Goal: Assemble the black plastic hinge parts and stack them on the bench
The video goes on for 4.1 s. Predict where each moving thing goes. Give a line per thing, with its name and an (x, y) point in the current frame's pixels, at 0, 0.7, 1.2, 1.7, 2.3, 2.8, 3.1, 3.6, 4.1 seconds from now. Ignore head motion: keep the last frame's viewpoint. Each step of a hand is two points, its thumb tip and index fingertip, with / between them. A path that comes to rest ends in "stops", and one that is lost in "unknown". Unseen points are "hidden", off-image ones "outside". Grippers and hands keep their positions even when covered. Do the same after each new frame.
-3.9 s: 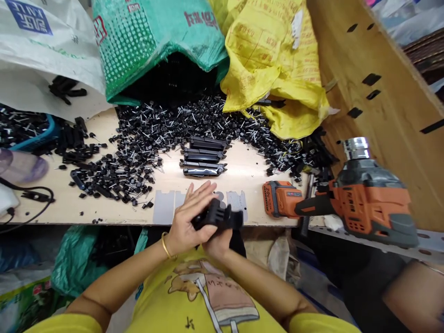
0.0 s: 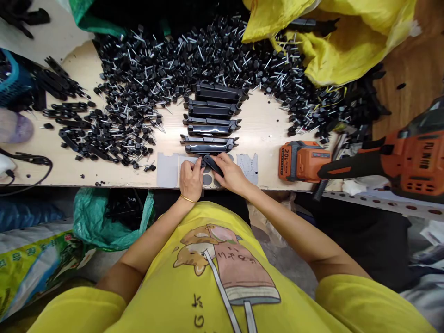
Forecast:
long black plastic hinge bar: (214, 166) (215, 165) (215, 166) (213, 167) (219, 170) (216, 173) (216, 171) (216, 171) (220, 157)
black forked plastic hinge arm: hidden hidden hidden hidden hidden hidden (325, 49) (249, 132) (277, 135)
left hand: (203, 168)/(201, 158) (205, 167)/(203, 158) (202, 169)/(200, 159) (204, 165)/(205, 159) (200, 162)/(201, 157) (197, 164)/(200, 159) (197, 163)/(200, 159) (199, 169)/(200, 153) (217, 164)/(217, 155)
right hand: (215, 172)/(207, 159) (215, 172)/(207, 159) (215, 172)/(207, 159) (216, 173)/(205, 157) (218, 157)/(215, 152) (281, 25)/(281, 23) (302, 28)/(304, 21) (256, 143)/(249, 145) (260, 139)/(264, 147)

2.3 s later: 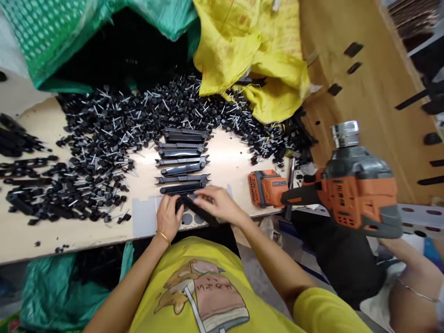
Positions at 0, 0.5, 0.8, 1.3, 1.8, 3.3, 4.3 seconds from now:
long black plastic hinge bar: (200, 211) (197, 211) (197, 209) (197, 214) (200, 201) (199, 230) (203, 234)
black forked plastic hinge arm: hidden hidden (264, 103) (221, 171) (245, 177) (227, 192) (227, 191)
left hand: (180, 204)/(181, 197) (178, 205)/(180, 200) (178, 204)/(180, 199) (180, 212)/(179, 196) (196, 207)/(195, 197) (199, 237)/(200, 225) (200, 239)/(201, 225)
right hand: (196, 200)/(193, 193) (230, 84)/(230, 82) (244, 90)/(245, 84) (229, 180)/(223, 181) (230, 180)/(235, 185) (211, 204)/(213, 209) (210, 202)/(214, 210)

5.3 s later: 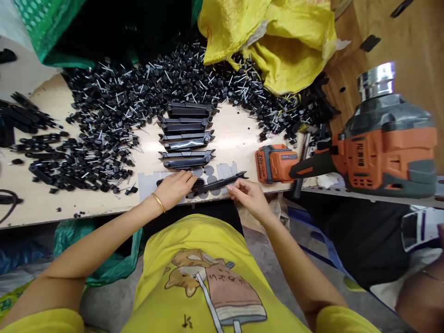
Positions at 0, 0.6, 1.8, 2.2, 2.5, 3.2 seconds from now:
left hand: (189, 187)/(194, 179) (193, 189)/(197, 179) (137, 146)/(139, 145) (148, 170)/(149, 165) (159, 179)/(162, 176) (169, 182)/(170, 177)
right hand: (225, 186)/(230, 195) (203, 191)/(203, 181) (226, 155)/(228, 154) (210, 176)/(209, 176) (202, 180)/(205, 181) (209, 189)/(203, 176)

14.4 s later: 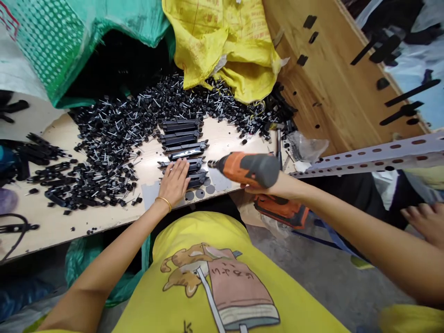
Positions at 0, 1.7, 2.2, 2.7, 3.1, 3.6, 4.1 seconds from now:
orange cordless drill: (267, 183) (299, 128) stops
small mallet with black grip: (279, 148) (438, 147) (213, 135) (223, 109) (181, 100) (174, 113) (226, 120)
left hand: (191, 178)/(191, 165) (187, 139)/(183, 125) (187, 136)/(180, 122) (188, 136)/(180, 121) (188, 136)/(181, 122) (188, 136)/(181, 122) (183, 130)/(182, 123)
right hand: (246, 185)/(243, 172) (387, 158)/(372, 147) (225, 148)/(224, 145) (226, 141)/(225, 141) (196, 123)/(196, 121) (194, 127)/(196, 124) (228, 142)/(230, 139)

